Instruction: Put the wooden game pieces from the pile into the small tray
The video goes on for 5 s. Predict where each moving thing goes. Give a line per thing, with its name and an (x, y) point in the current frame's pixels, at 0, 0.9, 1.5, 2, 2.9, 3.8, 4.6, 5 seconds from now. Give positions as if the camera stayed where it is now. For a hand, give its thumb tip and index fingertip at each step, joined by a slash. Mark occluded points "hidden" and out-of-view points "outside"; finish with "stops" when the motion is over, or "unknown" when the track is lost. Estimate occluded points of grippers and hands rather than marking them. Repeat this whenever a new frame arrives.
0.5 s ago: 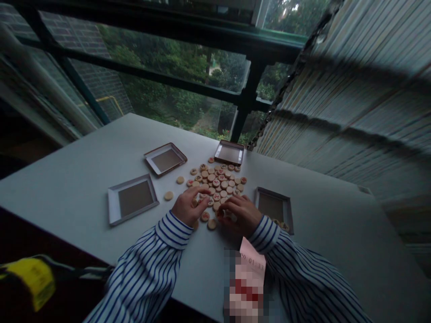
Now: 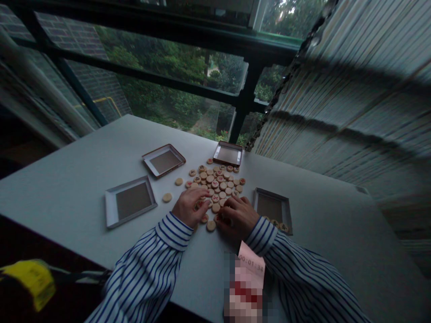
round wooden piece with dark character: hidden hidden hidden hidden (225, 201) (224, 202) (236, 203) (256, 195)
left hand: (208, 201)/(211, 197) (210, 205)/(214, 198) (211, 205)/(214, 199) (212, 206)/(215, 199) (217, 208)/(220, 196) (219, 208)/(222, 202) (235, 207)/(234, 200) (255, 198)/(252, 192)
right hand: (219, 222)/(220, 215) (234, 205)/(230, 197) (232, 204)/(230, 197) (232, 203)/(231, 197) (228, 204)/(225, 201) (230, 204)/(227, 202) (263, 202)/(258, 198) (269, 203)/(263, 199)

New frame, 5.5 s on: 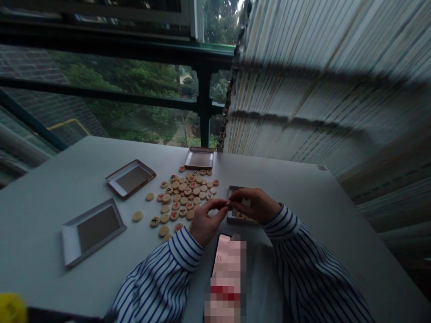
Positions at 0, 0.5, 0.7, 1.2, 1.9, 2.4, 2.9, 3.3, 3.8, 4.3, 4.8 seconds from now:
round wooden piece with dark character: (228, 204) (226, 202) (226, 202) (225, 200) (225, 202) (224, 203) (225, 203) (236, 209) hidden hidden hidden
left hand: (227, 209)/(228, 204) (227, 209)/(226, 200) (226, 209)/(225, 201) (223, 205)/(223, 200) (226, 207)/(225, 201) (223, 204)/(222, 203) (223, 205)/(227, 201) (226, 216)/(229, 204) (226, 219)/(230, 211) stops
right hand: (232, 205)/(229, 203) (230, 203)/(227, 201) (230, 203)/(227, 201) (230, 206)/(224, 200) (229, 205)/(225, 202) (228, 212)/(224, 204) (229, 210)/(225, 204) (238, 209)/(234, 205) (234, 213)/(233, 212) stops

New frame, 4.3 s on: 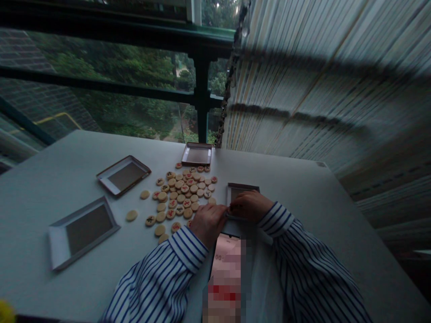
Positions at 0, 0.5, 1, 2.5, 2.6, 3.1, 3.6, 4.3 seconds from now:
left hand: (225, 216)/(229, 211) (226, 216)/(228, 211) (225, 217)/(227, 207) (196, 207)/(199, 200) (196, 208)/(199, 200) (199, 207)/(202, 198) stops
right hand: (233, 210)/(233, 211) (234, 211)/(232, 212) (232, 211)/(233, 210) (210, 202)/(212, 201) (211, 202)/(213, 202) (210, 202)/(213, 203) (207, 201)/(207, 198) (205, 202)/(204, 200)

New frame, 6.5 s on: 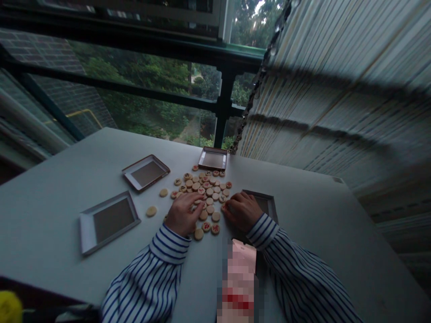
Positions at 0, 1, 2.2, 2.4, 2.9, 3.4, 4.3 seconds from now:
round wooden piece with red character: (215, 216) hidden (216, 205) (217, 204) (217, 201) (216, 198) (220, 206)
left hand: (203, 203)/(205, 198) (216, 218)/(220, 213) (218, 209)/(219, 200) (217, 209)/(218, 200) (216, 206)/(218, 199) (214, 201)/(216, 197) (218, 206)/(217, 203)
right hand: (225, 208)/(227, 207) (227, 206)/(227, 199) (228, 203)/(227, 196) (229, 203)/(227, 197) (228, 203)/(226, 198) (228, 206)/(225, 198) (225, 209)/(220, 202)

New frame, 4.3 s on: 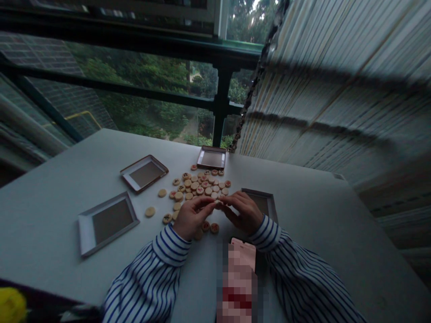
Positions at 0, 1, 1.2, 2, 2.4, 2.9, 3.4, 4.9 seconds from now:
round wooden piece with red character: (218, 205) (217, 217) (218, 218) hidden hidden hidden hidden hidden
left hand: (216, 205)/(216, 202) (195, 196)/(194, 190) (187, 199)/(186, 193) (161, 226)/(164, 220) (161, 229)/(166, 222) (160, 229)/(165, 222) (162, 235)/(168, 225) (176, 242)/(177, 228)
right hand: (224, 208)/(219, 201) (219, 216)/(219, 212) (219, 216)/(220, 213) (207, 226)/(206, 218) (181, 243)/(184, 240) (181, 240)/(183, 240) (178, 238)/(179, 234) (185, 239)/(180, 231)

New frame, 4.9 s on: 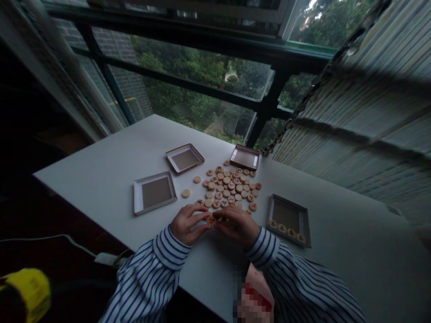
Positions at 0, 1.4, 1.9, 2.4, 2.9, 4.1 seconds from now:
left hand: (208, 226)/(211, 213) (206, 219)/(208, 212) (206, 219)/(207, 212) (205, 218)/(207, 212) (205, 213)/(206, 206) (209, 212)/(209, 210)
right hand: (217, 225)/(213, 217) (215, 228)/(217, 221) (214, 227)/(218, 222) (220, 222)/(218, 215) (223, 216)/(220, 209) (217, 215)/(212, 209)

